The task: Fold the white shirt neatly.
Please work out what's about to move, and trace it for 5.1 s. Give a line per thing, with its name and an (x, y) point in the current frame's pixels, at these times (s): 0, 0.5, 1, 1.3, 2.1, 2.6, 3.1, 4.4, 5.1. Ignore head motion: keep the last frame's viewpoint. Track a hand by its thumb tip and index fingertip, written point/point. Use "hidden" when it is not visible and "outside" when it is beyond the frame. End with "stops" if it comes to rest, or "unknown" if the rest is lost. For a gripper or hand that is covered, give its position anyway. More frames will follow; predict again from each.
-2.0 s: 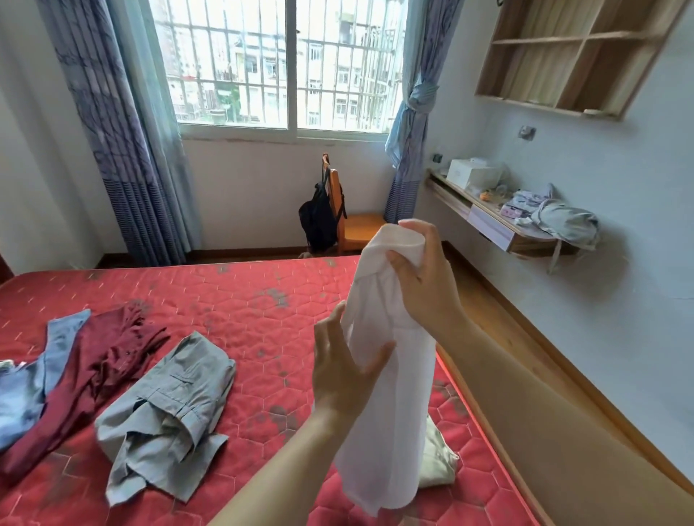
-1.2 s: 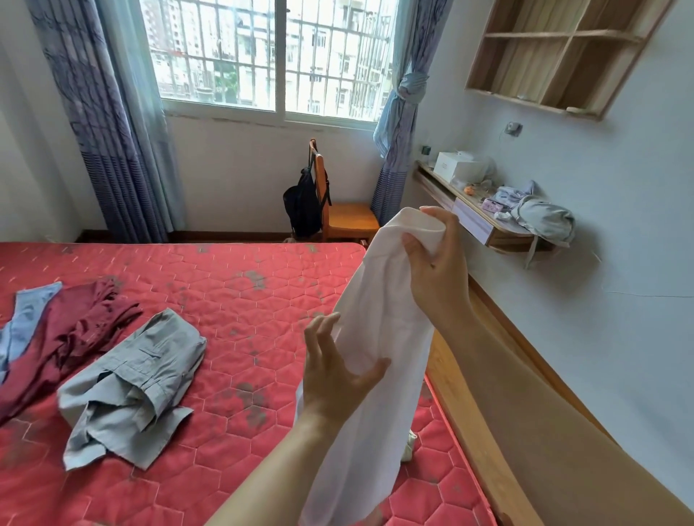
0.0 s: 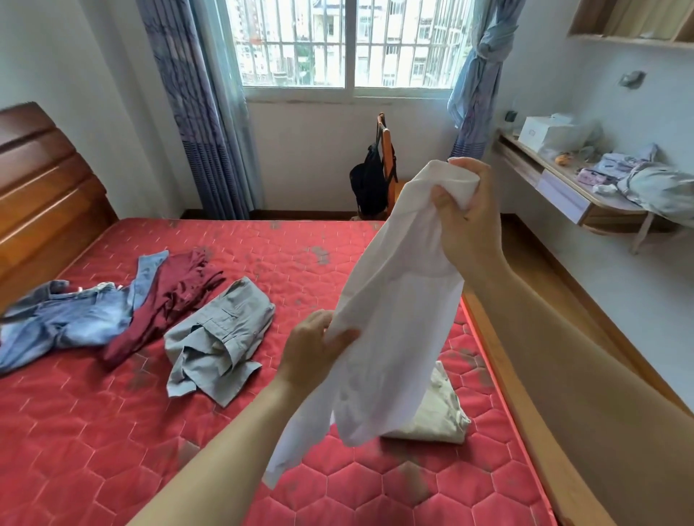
white long-sleeved shirt: (393, 320) (372, 339) (327, 334) (298, 333) (310, 325) (324, 352) (329, 360) (303, 343) (305, 345)
gray pants: (220, 341) (220, 341) (220, 341) (220, 341) (220, 341) (220, 341) (220, 341) (219, 338) (182, 344)
left hand: (359, 329)/(342, 333) (306, 317)/(298, 332) (263, 331)/(243, 352) (235, 336)/(224, 357) (294, 314)/(288, 308) (304, 406)/(298, 390) (311, 418)/(310, 399) (252, 358)/(252, 348) (235, 368)/(236, 354)
right hand: (436, 182)/(453, 160) (430, 214)/(440, 195) (405, 233)/(419, 220) (377, 275)/(386, 262) (339, 296)/(349, 287) (348, 419)/(363, 404) (367, 426)/(370, 417) (263, 362)/(278, 350) (263, 381)/(272, 364)

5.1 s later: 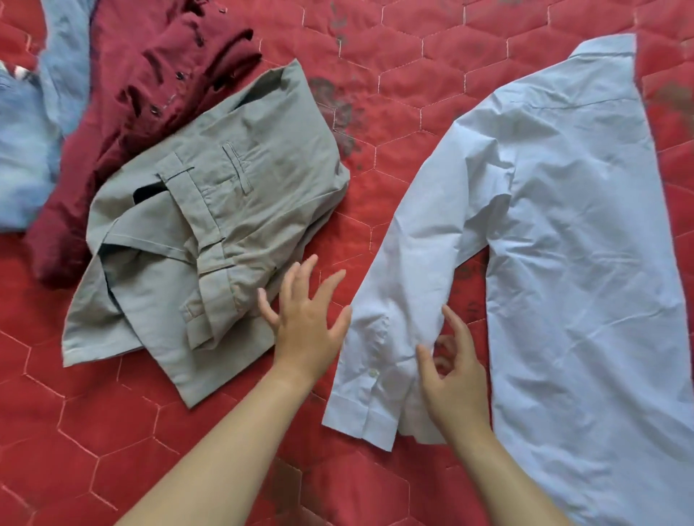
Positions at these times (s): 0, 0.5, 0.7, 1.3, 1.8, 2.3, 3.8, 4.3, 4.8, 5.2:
white long-sleeved shirt: (553, 277) (578, 296) (610, 304) (590, 261) (579, 229) (561, 256) (538, 268) (539, 266) (567, 268) (562, 280)
left hand: (348, 309)/(341, 273) (403, 344)/(379, 324) (385, 339)/(381, 339) (378, 261)/(371, 232) (388, 263)/(386, 258) (346, 262)/(335, 240) (325, 313)/(320, 311) (298, 280)/(292, 294) (486, 336)/(478, 318) (358, 324)/(348, 301)
right hand: (421, 348)/(440, 309) (458, 365)/(467, 336) (479, 378)/(484, 349) (467, 257)/(477, 233) (511, 214)/(505, 209) (417, 277)/(418, 253) (412, 307)/(433, 282) (421, 298)/(439, 270) (536, 292)/(544, 272) (410, 311)/(415, 280)

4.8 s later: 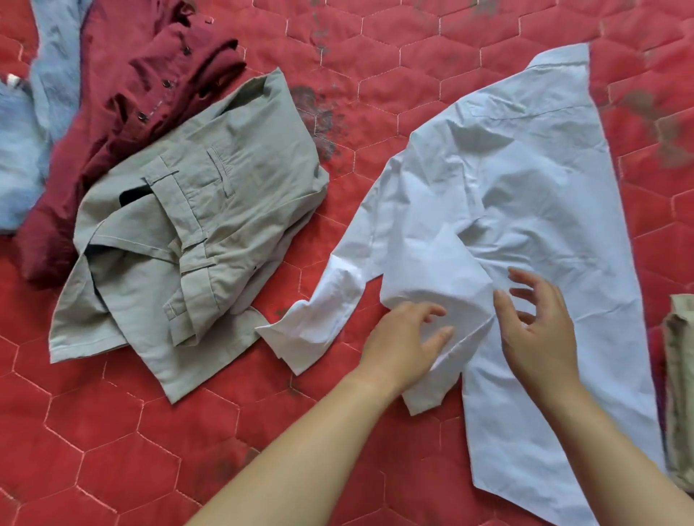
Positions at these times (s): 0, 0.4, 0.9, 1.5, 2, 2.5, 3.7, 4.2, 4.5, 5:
white long-sleeved shirt: (531, 266) (528, 277) (513, 281) (533, 281) (536, 295) (457, 248) (545, 301) (552, 292) (553, 291) (570, 308)
left hand: (452, 330)/(446, 314) (337, 321)/(327, 299) (307, 299)/(304, 307) (383, 339)/(381, 324) (332, 321)/(333, 326) (227, 326)/(212, 319) (499, 319)/(485, 304) (499, 299)/(486, 267) (499, 345)/(482, 293) (509, 419)/(505, 379)
right hand: (497, 288)/(505, 268) (386, 308)/(392, 278) (414, 328)/(425, 300) (472, 343)/(486, 314) (433, 350)/(448, 314) (304, 311)/(315, 271) (559, 324)/(573, 305) (589, 379)/(607, 361) (592, 385)/(615, 362) (622, 450)/(642, 431)

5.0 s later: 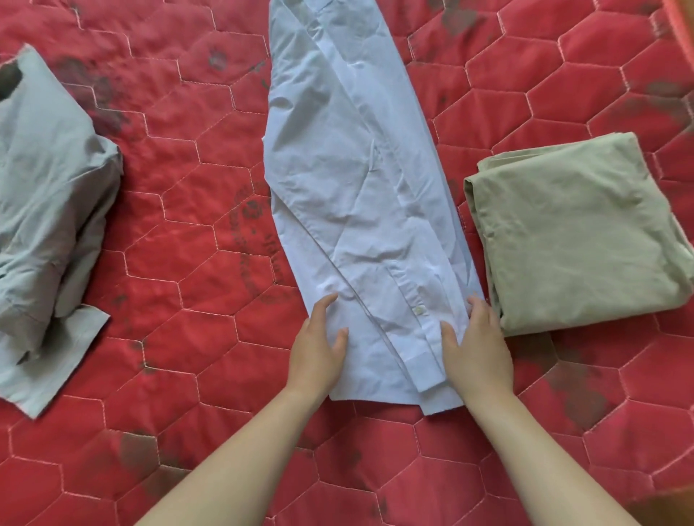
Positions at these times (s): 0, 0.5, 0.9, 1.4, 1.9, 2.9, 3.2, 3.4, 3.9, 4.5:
white long-sleeved shirt: (367, 206) (366, 215) (334, 267) (314, 126) (326, 146) (308, 239) (297, 228) (305, 233) (298, 236) (298, 262)
left hand: (344, 327)/(335, 292) (342, 325)/(350, 306) (304, 394)/(313, 382) (199, 56)/(204, 58) (280, 219)/(266, 179) (233, 201)/(227, 168) (268, 168)/(248, 120) (301, 251)/(299, 218) (280, 333)/(286, 308) (281, 372)/(284, 330)
right hand: (446, 321)/(466, 298) (436, 325)/(464, 287) (414, 406)/(432, 348) (407, 18)/(426, 9) (378, 208)/(396, 173) (377, 152)/(385, 139) (321, 158)/(332, 123) (330, 243)/(324, 209) (351, 321)/(348, 306) (364, 331)/(354, 318)

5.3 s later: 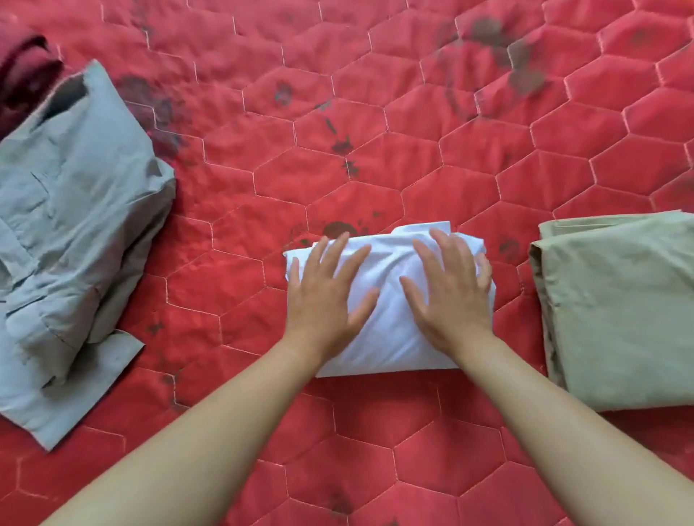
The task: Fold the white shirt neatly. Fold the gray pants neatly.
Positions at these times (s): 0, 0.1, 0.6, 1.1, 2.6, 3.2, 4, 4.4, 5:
white long-sleeved shirt: (388, 302) (387, 300) (382, 306) (333, 362) (347, 364) stops
gray pants: (72, 249) (72, 249) (72, 249) (72, 249) (137, 263) (98, 288) (64, 355) (66, 351) outside
left hand: (374, 287)/(363, 247) (374, 300)/(369, 264) (352, 282)/(337, 252) (244, 345)/(233, 306) (58, 254)/(57, 230) outside outside outside unknown
right hand: (406, 275)/(417, 243) (397, 288)/(400, 253) (413, 288)/(439, 252) (327, 339)/(356, 296) (178, 305)/(179, 282) (150, 336)/(110, 297) (175, 426)/(169, 398) (207, 461)/(205, 415) unknown

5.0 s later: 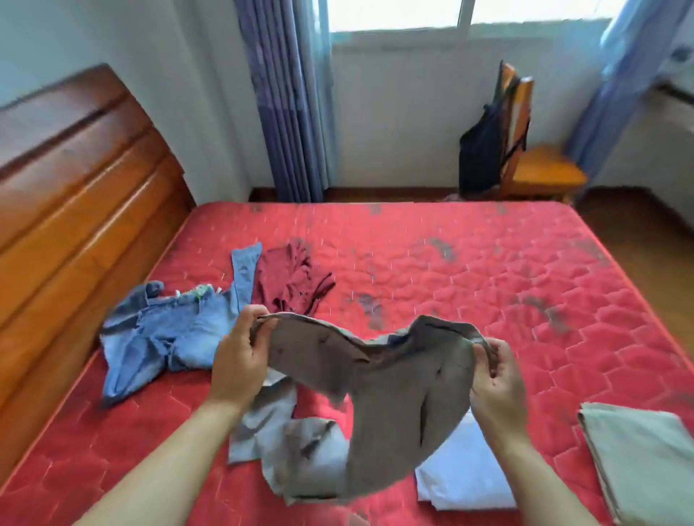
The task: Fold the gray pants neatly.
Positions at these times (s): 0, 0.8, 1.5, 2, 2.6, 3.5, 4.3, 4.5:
gray pants: (374, 401) (301, 367) (274, 481) (295, 513) (350, 471) (288, 494) (149, 4) (185, 161)
left hand: (271, 324)/(271, 321) outside (26, 307)/(31, 318) (86, 308)/(78, 322) (78, 245)/(63, 249) (314, 296)/(314, 301) unknown
right hand: (474, 346)/(469, 353) (537, 104)/(542, 112) (478, 258)/(466, 260) (480, 291)/(472, 241) (635, 189)/(632, 164) (324, 342)/(308, 319) unknown

